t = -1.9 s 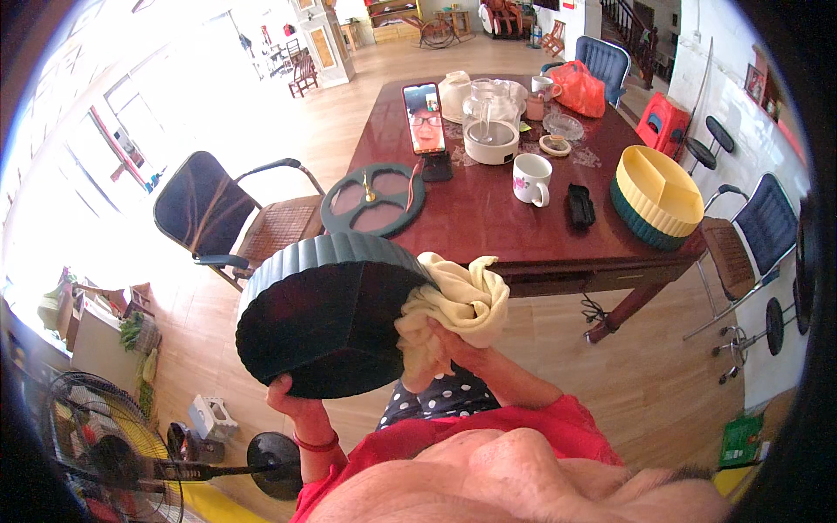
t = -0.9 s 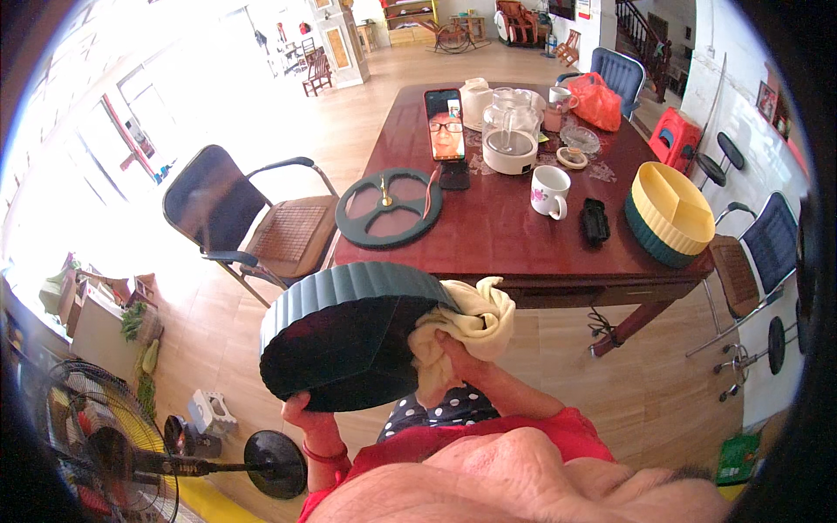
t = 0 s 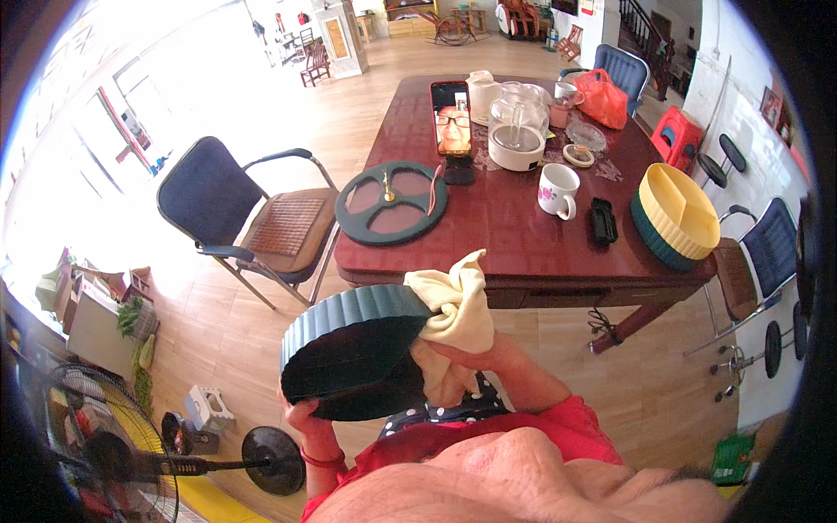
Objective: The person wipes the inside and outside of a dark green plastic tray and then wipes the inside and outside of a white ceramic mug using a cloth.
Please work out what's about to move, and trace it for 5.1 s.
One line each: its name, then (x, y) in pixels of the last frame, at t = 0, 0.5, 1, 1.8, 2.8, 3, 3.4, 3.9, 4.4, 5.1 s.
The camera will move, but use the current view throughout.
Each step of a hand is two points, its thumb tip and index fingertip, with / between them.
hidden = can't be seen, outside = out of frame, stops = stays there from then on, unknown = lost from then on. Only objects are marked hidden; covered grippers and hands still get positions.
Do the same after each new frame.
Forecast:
dark green divided plastic tray: (358, 353) (347, 329) (360, 338) (378, 347) (509, 266) (525, 257) (551, 236) (563, 220) stops
pale yellow cloth: (451, 318) (447, 345) (468, 323) (476, 343) (558, 305) (574, 294) (586, 280) (633, 269) (617, 280) (618, 280)
left hand: (309, 405)/(298, 373) (302, 398)/(292, 367) (312, 401)/(302, 369) (320, 399)/(313, 361) (458, 288)/(449, 252) (474, 273)/(470, 247) (502, 236)/(501, 219) (520, 167)/(507, 150) (542, 157)/(536, 154) (515, 134)/(501, 128)
right hand: (427, 321)/(435, 288) (412, 363)/(424, 337) (441, 312)/(474, 294) (458, 343)/(460, 323) (575, 272)/(578, 262) (587, 261)/(591, 252) (607, 241)/(610, 238) (646, 290)/(652, 266) (631, 275)/(631, 260) (630, 276)/(633, 262)

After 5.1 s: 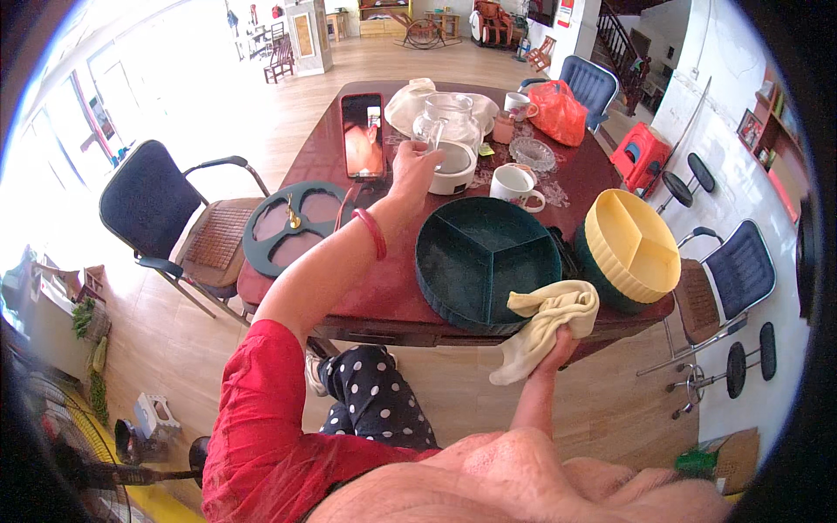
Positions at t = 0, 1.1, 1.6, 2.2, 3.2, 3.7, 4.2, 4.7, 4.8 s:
pale yellow cloth: (551, 322) (541, 310) (533, 309) (530, 309) (385, 343) (431, 390) (427, 384) (375, 390) (361, 387)
white ceramic mug with pink flowers: (513, 184) (519, 177) (508, 169) (527, 141) (313, 317) (288, 343) (275, 334) (115, 412) (118, 417)
left hand: (438, 153)/(424, 145) (516, 177)/(504, 174) (532, 191)/(520, 188) (517, 155)/(517, 166) (311, 359)/(301, 366) (275, 379)/(279, 387) (260, 370)/(263, 379) (138, 432)/(136, 436) (136, 433)/(140, 443)
right hand: (564, 318)/(571, 301) (530, 324)/(549, 303) (520, 321)/(530, 301) (519, 317)/(529, 298) (380, 374)/(401, 333) (494, 382)/(457, 353) (447, 409)/(456, 354) (400, 386)/(387, 355) (379, 386)/(372, 358)

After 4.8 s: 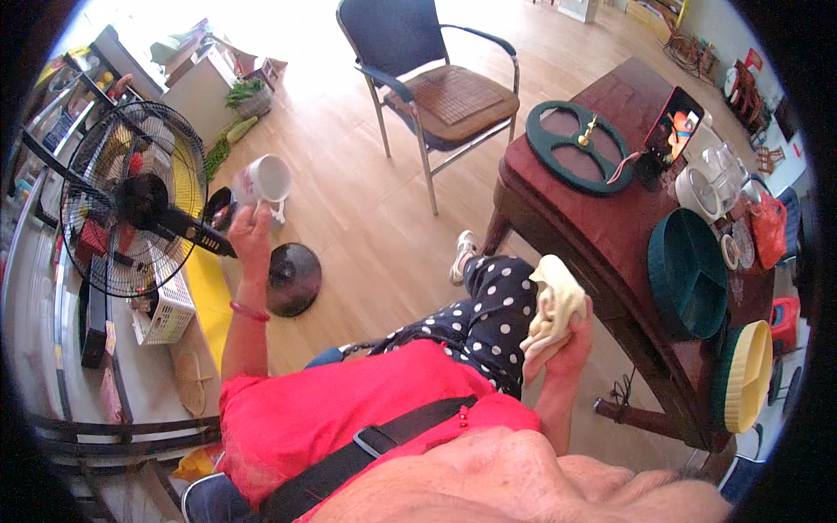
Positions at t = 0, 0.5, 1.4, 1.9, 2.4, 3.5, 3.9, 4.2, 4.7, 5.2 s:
pale yellow cloth: (553, 309) (558, 318) (570, 339) (558, 366) (544, 393) hidden hidden (520, 385) (510, 382) (512, 383)
white ceramic mug with pink flowers: (262, 183) (503, 252) (544, 273) (538, 263) (539, 267) (527, 272) (526, 282) (532, 280) (518, 282) (523, 286)
left hand: (270, 208)/(266, 220) (484, 289)/(468, 289) (524, 264)/(552, 231) (511, 277)/(542, 210) (523, 270)/(547, 216) (504, 249)/(539, 226) (508, 249)/(537, 234) (505, 279)/(538, 233) (495, 275)/(526, 244) (506, 299)/(534, 238)
right hand: (574, 320)/(576, 292) (488, 273)/(498, 254) (503, 308)/(512, 279) (502, 297)/(520, 263) (499, 288)/(513, 259) (494, 301)/(501, 267) (486, 297)/(493, 268) (509, 303)/(510, 273) (486, 305)/(499, 277) (498, 313)/(504, 280)

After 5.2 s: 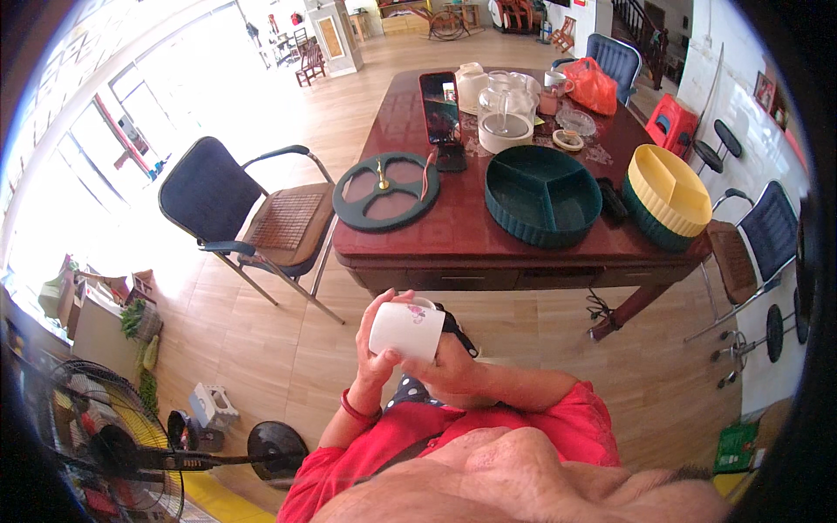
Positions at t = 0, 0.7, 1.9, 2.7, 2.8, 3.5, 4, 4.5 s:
pale yellow cloth: (460, 399) hidden (478, 396) (467, 386) (467, 389) (473, 378) stops
white ceramic mug with pink flowers: (405, 331) (409, 336) (403, 340) (412, 311) (411, 314) (420, 301) (420, 308) (413, 312)
left hand: (396, 350)/(391, 290) (381, 326)/(397, 295) (397, 333)/(397, 297) (398, 337)/(394, 275) (395, 339)/(395, 275) (389, 327)/(394, 283) (409, 351)/(400, 299) (405, 348)/(388, 294)
right hand: (402, 363)/(389, 337) (404, 384)/(391, 345) (401, 378)/(383, 345) (410, 346)/(397, 321) (411, 347)/(396, 321) (422, 327)/(405, 303) (421, 334)/(406, 314) (415, 342)/(404, 326)

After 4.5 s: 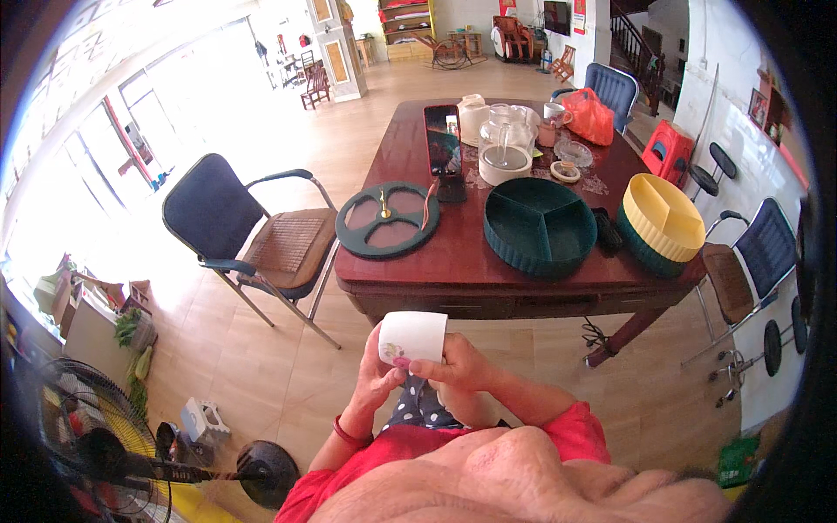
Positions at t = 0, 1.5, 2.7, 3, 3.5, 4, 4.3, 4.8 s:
pale yellow cloth: (468, 407) (478, 345) (448, 407) (450, 400) (471, 401) (470, 398) (465, 399) (460, 392)
white ceramic mug with pink flowers: (412, 339) (411, 333) (393, 329) (398, 320) (410, 329) (412, 326) (406, 323) (414, 312)
left hand: (404, 373)/(388, 320) (375, 326)/(402, 293) (389, 365)/(362, 288) (380, 330)/(380, 276) (397, 351)/(393, 282) (411, 375)/(391, 280) (395, 351)/(390, 279) (385, 312)/(399, 270)
right hand: (413, 367)/(403, 352) (408, 373)/(396, 346) (395, 364)/(383, 339) (392, 364)/(385, 333) (411, 376)/(400, 342) (416, 374)/(401, 340) (403, 366)/(391, 336) (411, 353)/(400, 318)

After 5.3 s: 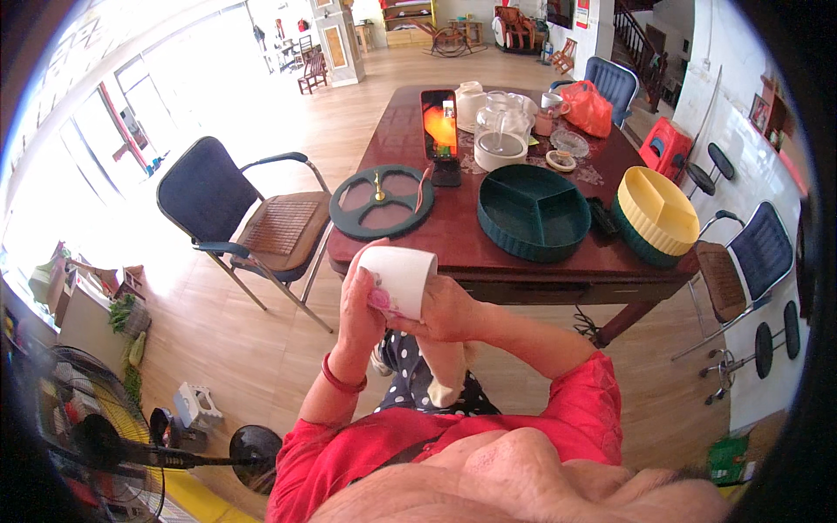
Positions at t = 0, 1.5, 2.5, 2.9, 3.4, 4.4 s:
pale yellow cloth: (443, 369) (487, 262) (507, 256) (465, 280) (460, 264) (489, 272)
white ceramic mug with pink flowers: (396, 281) (406, 140) (385, 153) (383, 155) (379, 121) (387, 133)
left hand: (358, 269)/(381, 242) (350, 121)/(397, 99) (310, 123)/(385, 105) (305, 132)/(378, 103) (309, 106)/(375, 81) (306, 114)/(381, 87)
right hand: (388, 327)/(387, 287) (381, 175)/(390, 153) (392, 184)/(382, 151) (380, 198)/(376, 161) (377, 161)/(378, 136) (383, 175)/(381, 147)

